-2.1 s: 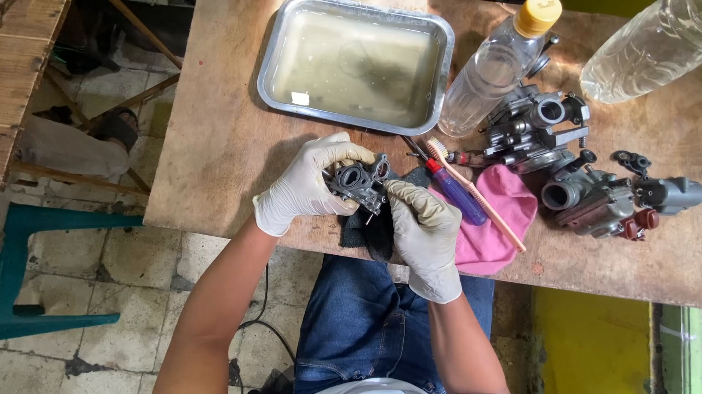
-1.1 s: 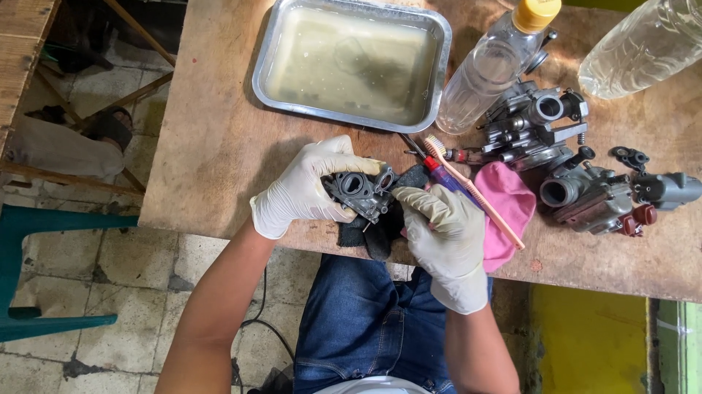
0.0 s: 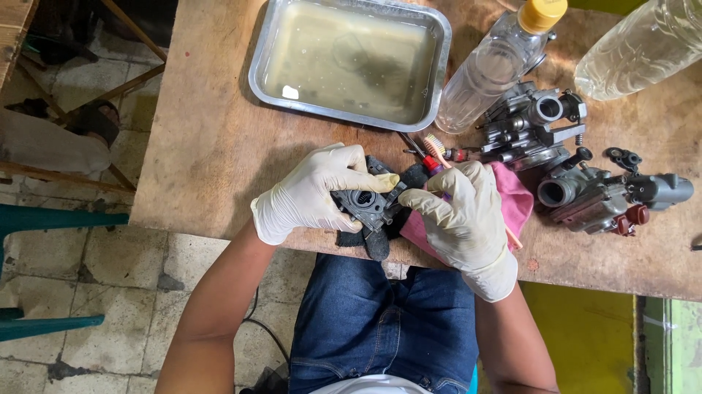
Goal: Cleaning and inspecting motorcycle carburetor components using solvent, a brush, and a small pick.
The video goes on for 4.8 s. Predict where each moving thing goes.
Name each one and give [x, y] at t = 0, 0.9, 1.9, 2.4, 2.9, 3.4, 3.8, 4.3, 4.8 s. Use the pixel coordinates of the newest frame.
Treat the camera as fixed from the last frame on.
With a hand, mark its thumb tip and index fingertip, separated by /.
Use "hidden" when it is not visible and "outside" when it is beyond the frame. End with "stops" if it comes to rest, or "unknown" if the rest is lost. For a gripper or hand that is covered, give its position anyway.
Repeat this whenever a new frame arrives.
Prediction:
thin brass pick: hidden hidden [422, 220] [427, 227] [427, 217] [449, 199] [446, 194] [449, 191] [445, 201]
right hand: [431, 188]/[410, 195] [434, 198]/[416, 204] [458, 241]/[429, 217] [407, 221]/[409, 212] [418, 222]/[422, 209] [433, 201]/[432, 195] [430, 195]/[431, 189] [430, 195]/[432, 191] [404, 207]/[412, 198]

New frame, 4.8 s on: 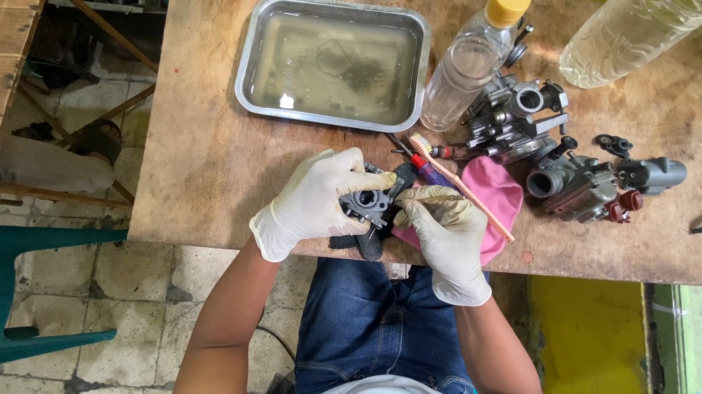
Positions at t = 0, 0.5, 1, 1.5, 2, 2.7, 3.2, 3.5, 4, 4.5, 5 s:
small grey carburetor body: [369, 202] [369, 202] [369, 203] [370, 203] [370, 204] [357, 204] stops
thin brass pick: [432, 198] [435, 198] [435, 199] [435, 198] [434, 199] [426, 200] [423, 196] [424, 205] [417, 222] [414, 232] [413, 232]
right hand: [393, 207]/[399, 197] [399, 203]/[402, 194] [402, 202]/[404, 194] [397, 204]/[400, 196] [404, 202]/[404, 195] [389, 202]/[393, 197] [392, 200]/[395, 199] [389, 204]/[390, 203] [385, 211]/[393, 205] [382, 212]/[389, 207] [383, 214]/[389, 208]

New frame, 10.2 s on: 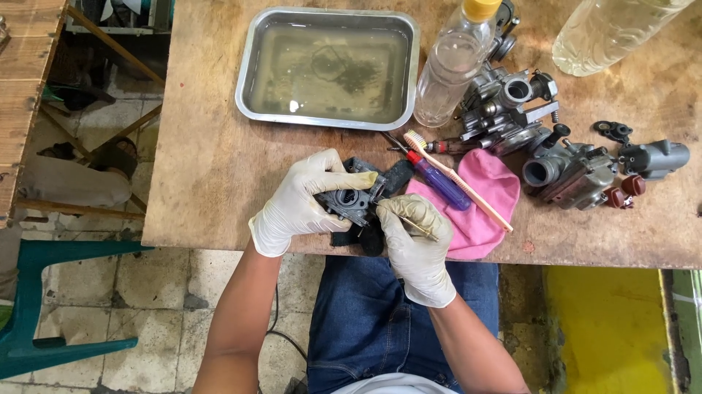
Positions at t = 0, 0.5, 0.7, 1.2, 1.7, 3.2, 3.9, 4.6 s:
thin brass pick: [408, 220] [415, 198] [416, 189] [417, 181] [417, 181] [429, 197] [426, 200] [427, 204]
left hand: [361, 224]/[368, 179] [360, 222]/[371, 179] [358, 221]/[371, 178] [359, 223]/[373, 180] [363, 225]/[376, 180] [363, 222]/[374, 179] [365, 224]/[378, 180] [365, 222]/[383, 180]
right hand: [375, 207]/[381, 205] [382, 201]/[382, 200] [384, 193]/[380, 197] [381, 195]/[381, 196] [380, 196]/[381, 199] [388, 199]/[391, 194] [388, 200]/[390, 199] [392, 200]/[394, 200]

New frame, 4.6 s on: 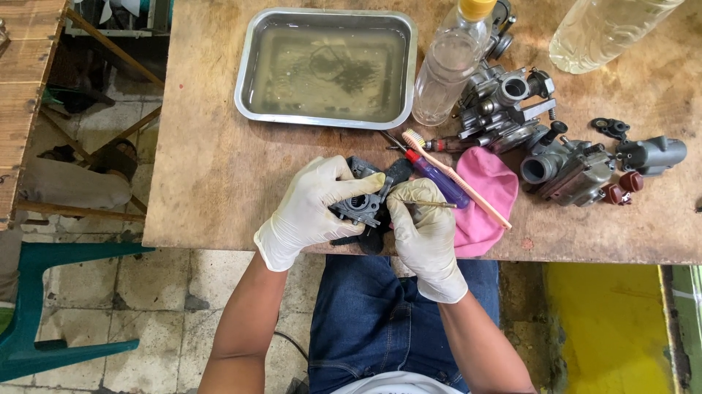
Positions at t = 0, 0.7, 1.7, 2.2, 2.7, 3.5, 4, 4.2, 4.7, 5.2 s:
small grey carburetor body: [360, 205] [360, 206] [361, 205] [360, 204] [358, 204] [346, 200] [348, 203] [350, 204] [357, 210] [358, 213]
thin brass pick: [426, 202] [424, 203] [424, 199] [424, 199] [428, 201] [409, 203] [410, 198] [413, 190] [417, 189] [432, 184]
left hand: [364, 221]/[382, 179] [365, 223]/[383, 181] [365, 223]/[380, 182] [365, 224]/[382, 182] [366, 223]/[378, 181] [355, 219]/[354, 176] [358, 225]/[357, 181] [358, 226]/[360, 185] [369, 229]/[370, 190] [369, 229]/[370, 189]
right hand: [390, 199]/[393, 199] [391, 195]/[391, 199] [389, 200]/[391, 199] [386, 204]/[388, 204] [386, 204]/[389, 205] [380, 195]/[389, 187] [380, 197]/[381, 194] [381, 191]/[379, 190] [388, 197]/[383, 196] [391, 199]/[390, 197]

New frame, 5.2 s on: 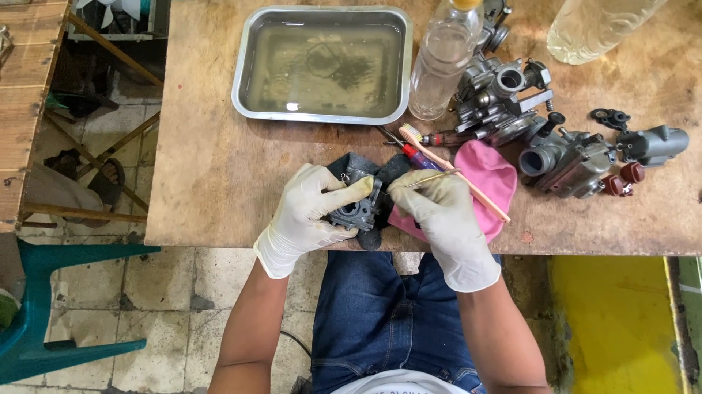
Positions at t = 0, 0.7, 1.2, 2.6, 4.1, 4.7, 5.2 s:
small grey carburetor body: [355, 209] [354, 208] [353, 207] [346, 198] [335, 186] stops
thin brass pick: [429, 178] [420, 182] [415, 189] [400, 185] stops
peach toothbrush: [454, 173] [454, 173] [454, 173] [448, 164] [394, 204] [388, 194] [388, 191]
left hand: [366, 225]/[366, 185] [364, 223]/[364, 185] [363, 221]/[364, 185] [354, 219]/[350, 171] [339, 201]/[326, 157] stops
right hand: [388, 195]/[387, 193] [389, 183]/[393, 179] [379, 195]/[384, 185] [448, 180]/[453, 167] [402, 220]/[379, 195] [394, 212]/[369, 181] [392, 209]/[370, 176]

